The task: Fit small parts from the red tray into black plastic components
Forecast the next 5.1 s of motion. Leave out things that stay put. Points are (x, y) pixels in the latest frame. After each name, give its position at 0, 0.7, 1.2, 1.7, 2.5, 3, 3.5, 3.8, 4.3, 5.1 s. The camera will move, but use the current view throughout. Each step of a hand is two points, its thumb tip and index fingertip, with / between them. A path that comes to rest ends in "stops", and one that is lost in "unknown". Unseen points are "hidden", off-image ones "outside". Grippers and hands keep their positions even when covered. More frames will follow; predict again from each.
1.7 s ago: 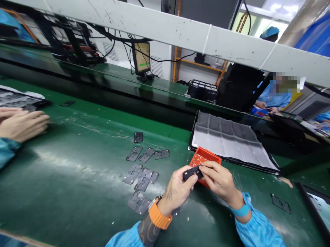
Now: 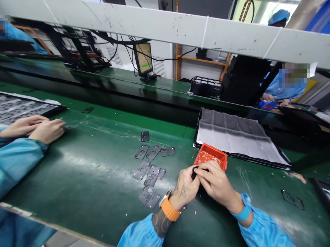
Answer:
black plastic plate: (195, 172) (194, 172) (195, 171) (194, 171) (193, 169) (192, 165) (191, 166) (200, 168) (200, 170) (195, 173)
right hand: (200, 173)/(193, 171) (199, 175)/(192, 176) (200, 175)/(190, 171) (199, 174)/(193, 175) (198, 173)/(192, 171) (193, 168)/(190, 165) (194, 171)/(193, 171) (217, 157)/(218, 161) (216, 157)/(216, 161) (201, 176)/(193, 175)

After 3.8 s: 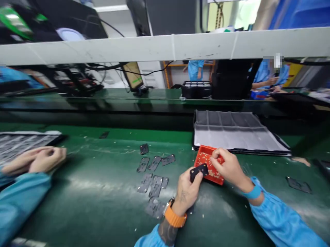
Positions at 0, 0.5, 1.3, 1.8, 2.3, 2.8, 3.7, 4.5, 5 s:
black plastic plate: (199, 172) (199, 173) (194, 177) (194, 178) (194, 177) (197, 168) (201, 171) stops
left hand: (202, 172)/(201, 178) (202, 173)/(203, 174) (200, 176)/(205, 174) (200, 177)/(203, 181) (200, 176)/(204, 175) (198, 170)/(200, 172) (199, 170)/(200, 169) (197, 169)/(199, 167) (195, 167)/(199, 167)
right hand: (213, 158)/(215, 161) (213, 158)/(214, 162) (199, 179)/(191, 180) (200, 181)/(193, 184) (201, 179)/(191, 177) (210, 161)/(209, 165) (202, 164)/(203, 167) (201, 164)/(202, 168) (201, 166)/(200, 167)

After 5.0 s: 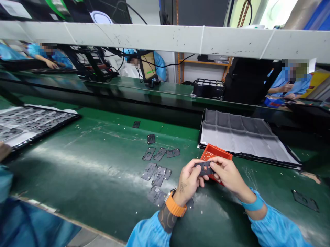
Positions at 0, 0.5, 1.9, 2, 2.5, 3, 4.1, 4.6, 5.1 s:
black plastic plate: (205, 168) (205, 169) (202, 170) (203, 171) (205, 173) (204, 174) (204, 174) (204, 176) (203, 171)
left hand: (202, 163)/(204, 164) (199, 163)/(202, 169) (200, 165)/(202, 166) (201, 167)/(201, 167) (201, 167)/(198, 171) (199, 168)/(199, 172) (199, 168)/(200, 173) (200, 171)/(201, 173) (203, 167)/(202, 169)
right hand: (208, 163)/(206, 164) (208, 164)/(207, 167) (208, 170)/(207, 175) (210, 170)/(208, 175) (211, 170)/(209, 176) (211, 171)/(209, 176) (210, 171)/(208, 177) (208, 173)/(208, 180) (207, 168)/(206, 172)

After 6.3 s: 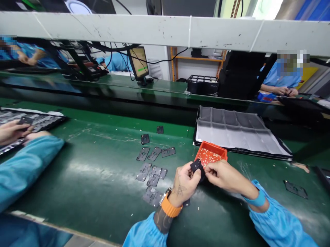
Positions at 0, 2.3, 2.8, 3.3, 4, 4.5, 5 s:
black plastic plate: (160, 129) (160, 129) (161, 128) (162, 127) (167, 121) (198, 166) (204, 160)

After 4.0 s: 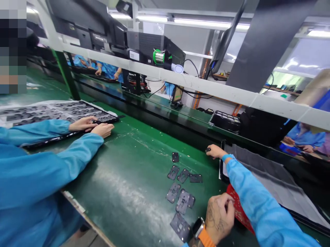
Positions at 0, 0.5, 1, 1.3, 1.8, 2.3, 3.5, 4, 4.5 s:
black plastic plate: (208, 150) (260, 204) (269, 200) (276, 206) (266, 202) (271, 207) (272, 208) (267, 206) (266, 204)
left hand: (229, 203)/(235, 205) (245, 207)/(240, 211) (239, 200)/(232, 203) (248, 203)/(233, 198) (244, 201)/(235, 200) (249, 204)/(236, 207) (250, 207)/(234, 205) (244, 203)/(231, 199) (244, 201)/(231, 202)
right hand: (205, 151)/(207, 152) (245, 199)/(245, 197) (247, 198)/(240, 195) (239, 200)/(231, 194) (239, 203)/(232, 197) (239, 201)/(232, 200) (238, 201)/(232, 201) (236, 201)/(232, 200) (248, 191)/(250, 193)

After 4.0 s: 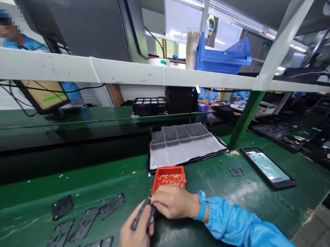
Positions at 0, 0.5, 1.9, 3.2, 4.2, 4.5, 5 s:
black plastic plate: (143, 214) (147, 207) (149, 206) (151, 206) (151, 206) (149, 208) (147, 212)
left hand: (152, 203)/(152, 200) (154, 200)/(154, 203) (154, 199)/(155, 198) (157, 204)/(160, 208) (158, 207)/(161, 204) (157, 207)/(161, 207) (158, 207)/(160, 212)
right hand: (151, 203)/(149, 203) (169, 174)/(171, 175) (157, 204)/(163, 202) (153, 211)/(144, 216) (147, 219)/(144, 216) (148, 218)/(142, 219) (149, 216)/(144, 220)

